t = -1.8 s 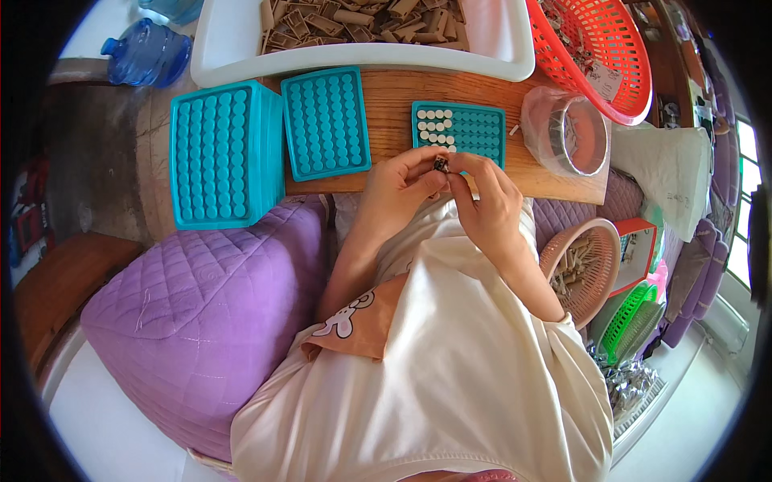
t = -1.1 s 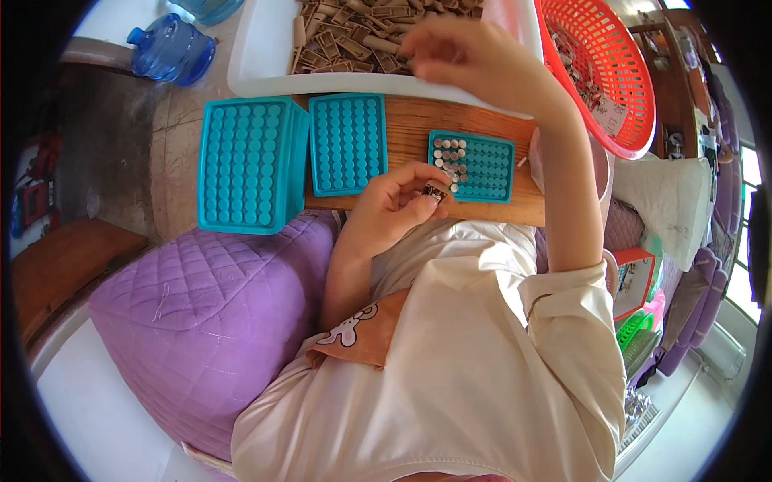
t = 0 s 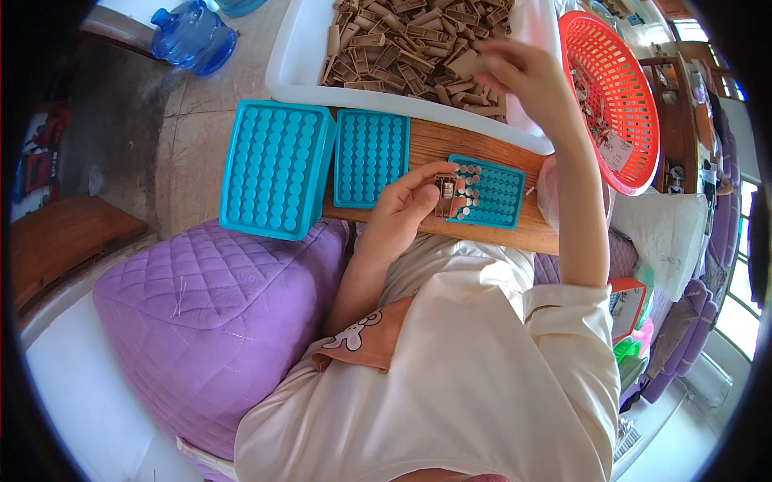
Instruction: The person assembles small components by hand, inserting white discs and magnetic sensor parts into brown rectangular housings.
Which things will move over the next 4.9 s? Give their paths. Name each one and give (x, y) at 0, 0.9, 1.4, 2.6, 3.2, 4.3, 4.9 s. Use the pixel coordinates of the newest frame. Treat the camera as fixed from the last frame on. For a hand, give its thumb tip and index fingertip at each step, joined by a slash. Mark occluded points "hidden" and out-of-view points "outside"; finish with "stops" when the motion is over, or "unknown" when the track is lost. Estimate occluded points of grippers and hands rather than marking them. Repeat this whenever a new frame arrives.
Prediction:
brown housing half with metal parts: (444, 195) (447, 201) (448, 199) (450, 193) (465, 212) (481, 226) (492, 241)
brown housing cover: (466, 64) (473, 189) (461, 201) (456, 191) (470, 212) (488, 227) (497, 243)
small white strip: hidden hidden hidden hidden (529, 202) (503, 217) hidden
left hand: (441, 190)/(451, 168) (444, 215)/(442, 174) (464, 220)/(454, 180) (444, 192)/(457, 173) (451, 191)/(474, 191) (479, 209)/(497, 209) (495, 229)/(509, 231)
right hand: (489, 60)/(480, 50) (493, 199)/(496, 181) (453, 220)/(464, 196) (573, 198)/(570, 185) (543, 204)/(538, 193) (508, 218)/(512, 210) (510, 241)/(512, 231)

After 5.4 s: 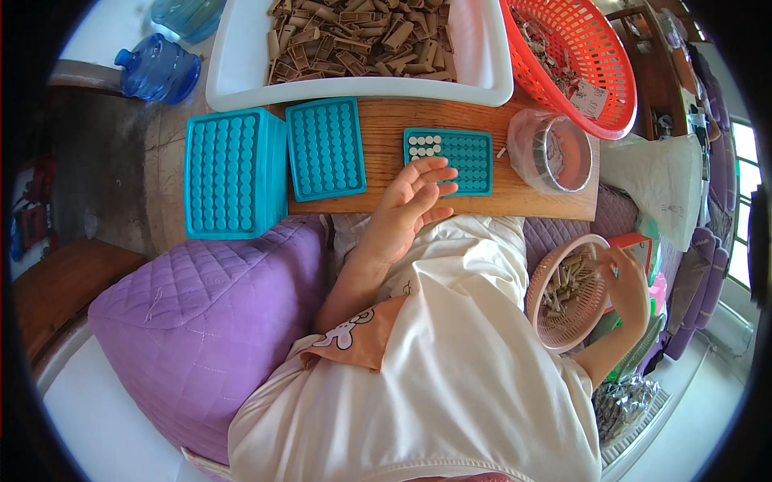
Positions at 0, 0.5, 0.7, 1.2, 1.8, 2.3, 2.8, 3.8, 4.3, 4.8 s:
brown housing half: hidden hidden hidden hidden (413, 181) (406, 177) (413, 180) (409, 225) (407, 214) (409, 204)
small wired sensor part: hidden hidden hidden hidden hidden hidden (571, 25) (457, 201) (453, 211) (447, 203)
left hand: (436, 184)/(442, 163) (450, 191)/(457, 181) (451, 194)/(458, 185) (442, 188)/(450, 180) (415, 190)/(434, 164) (413, 179)/(425, 168) (419, 179)/(435, 172) (444, 223)/(444, 186) (447, 216)/(442, 194) (426, 210)/(431, 180)
right hand: (603, 263)/(604, 249) (388, 62)/(372, 56) (373, 53)/(364, 55) (380, 59)/(370, 62) (460, 216)/(441, 206) (528, 25)/(535, 16) (593, 10)/(583, 2) (476, 205)/(476, 192) (466, 216)/(461, 201) (459, 211)/(461, 193)

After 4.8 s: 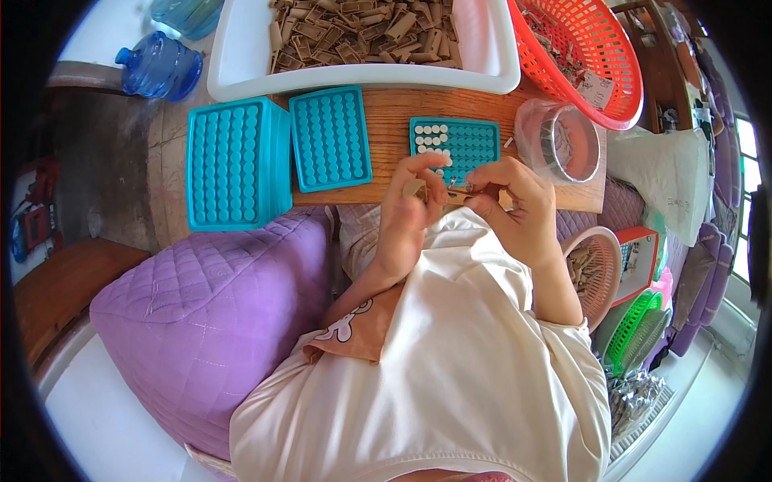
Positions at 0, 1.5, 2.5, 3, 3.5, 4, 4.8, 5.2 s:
brown housing half: (417, 190) (429, 172) (416, 170) (421, 164) (413, 161) (407, 164) (414, 165) (413, 165)
small wired sensor part: (456, 190) (434, 177) (419, 170) (422, 164) (414, 161) (408, 163) hidden hidden
small white disc: hidden hidden hidden hidden hidden (444, 129) (417, 157) (415, 158)
left hand: (435, 196)/(440, 166) (435, 187)/(433, 151) (406, 170)/(402, 139) (407, 163)/(413, 137) (411, 158)/(411, 131) (406, 158)/(409, 135) (415, 159)/(426, 143) (411, 156)/(423, 142)
right hand: (468, 198)/(470, 180) (449, 193)/(448, 186) (447, 188)/(447, 163) (451, 184)/(452, 140) (455, 162)/(457, 130) (451, 153)/(452, 133) (438, 187)/(436, 174) (436, 194)/(429, 183)

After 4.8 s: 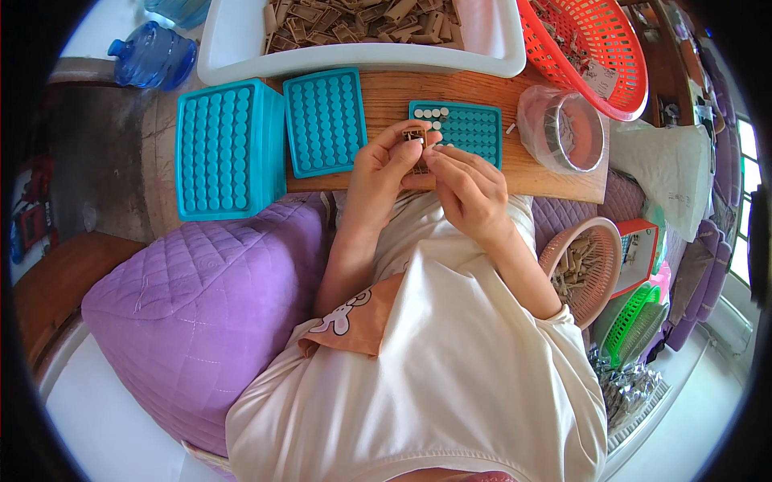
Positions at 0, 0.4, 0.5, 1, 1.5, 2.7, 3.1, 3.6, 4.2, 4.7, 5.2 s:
brown housing half: (415, 149) (414, 149) (413, 149) (413, 151) (422, 148) (423, 161) (417, 176) (404, 157) (406, 154) (397, 147) (384, 133)
small white disc: hidden (450, 148) (450, 148) (451, 148) (424, 146) hidden hidden hidden hidden hidden hidden
left hand: (416, 143)/(427, 127) (412, 140)/(424, 126) (408, 137)/(421, 123) (414, 144)/(423, 128) (428, 158)/(434, 138) (431, 172)/(435, 151) (420, 185)/(434, 165) (419, 163)/(424, 149) (419, 162)/(423, 148) (406, 152)/(413, 127) (373, 131)/(379, 107)
right hand: (440, 173)/(439, 159) (438, 180)/(431, 168) (442, 178)/(438, 163) (457, 150)/(457, 135) (444, 158)/(445, 146) (442, 168)/(440, 149) (417, 106)/(406, 75) outside (308, 3)/outside outside (528, 86)/(533, 74)

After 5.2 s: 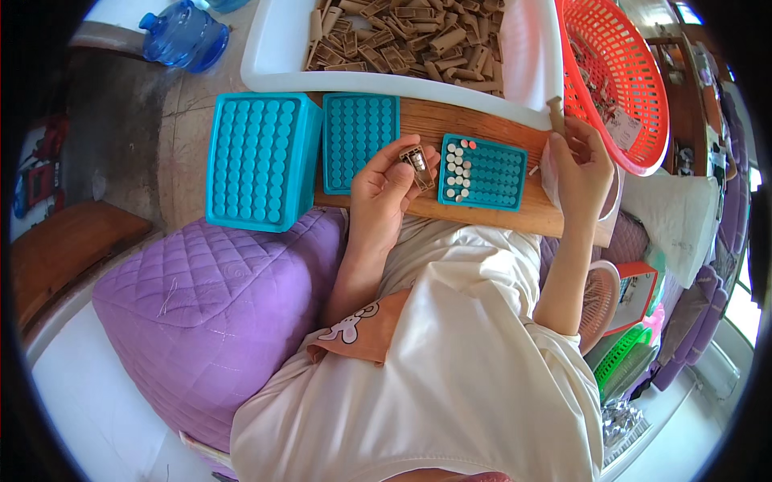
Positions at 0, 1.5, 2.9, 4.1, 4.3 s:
brown housing half: (417, 167) (444, 192) (438, 208) (480, 231) (480, 230)
brown housing cover: (556, 117) (445, 183) (446, 209) (486, 232) (487, 231)
small white strip: hidden hidden (591, 169) (503, 221) hidden
left hand: (408, 165)/(414, 140) (453, 199)/(456, 179) (458, 225)/(454, 194) (478, 223)/(491, 203) (475, 220)/(490, 205)
right hand: (556, 137)/(563, 125) (433, 220)/(438, 194) (599, 179)/(597, 175) (518, 226)/(524, 212) (514, 224)/(515, 212)

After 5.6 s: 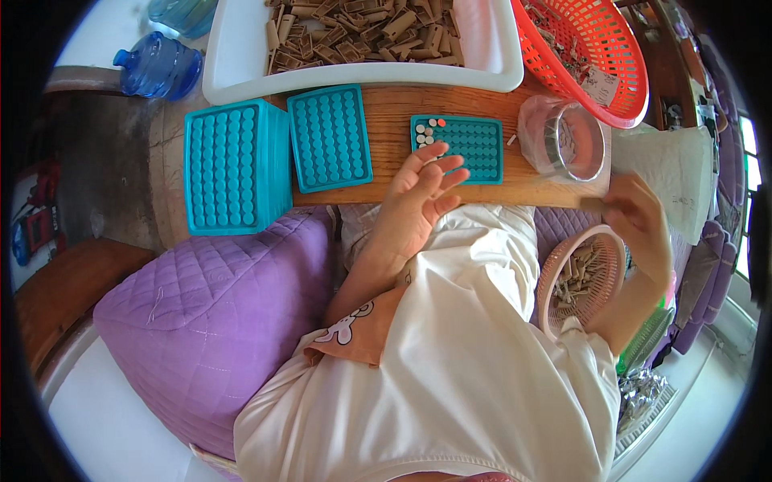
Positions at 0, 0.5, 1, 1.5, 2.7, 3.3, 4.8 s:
brown housing half: hidden hidden hidden (435, 27) (400, 155) (478, 129) (509, 124)
small wired sensor part: hidden hidden hidden hidden hidden (653, 29) (518, 127)
left hand: (433, 166)/(445, 154) (433, 169)/(437, 158) (432, 165)/(434, 157) (408, 172)/(417, 146) (381, 154)/(391, 128) (467, 120)/(477, 105) (524, 139)/(499, 94)
right hand: (605, 218)/(602, 199) (485, 66)/(473, 55) (391, 7)/(384, 4) (489, 80)/(457, 49) (581, 52)/(589, 62) (655, 32)/(644, 16) (525, 138)/(535, 124)

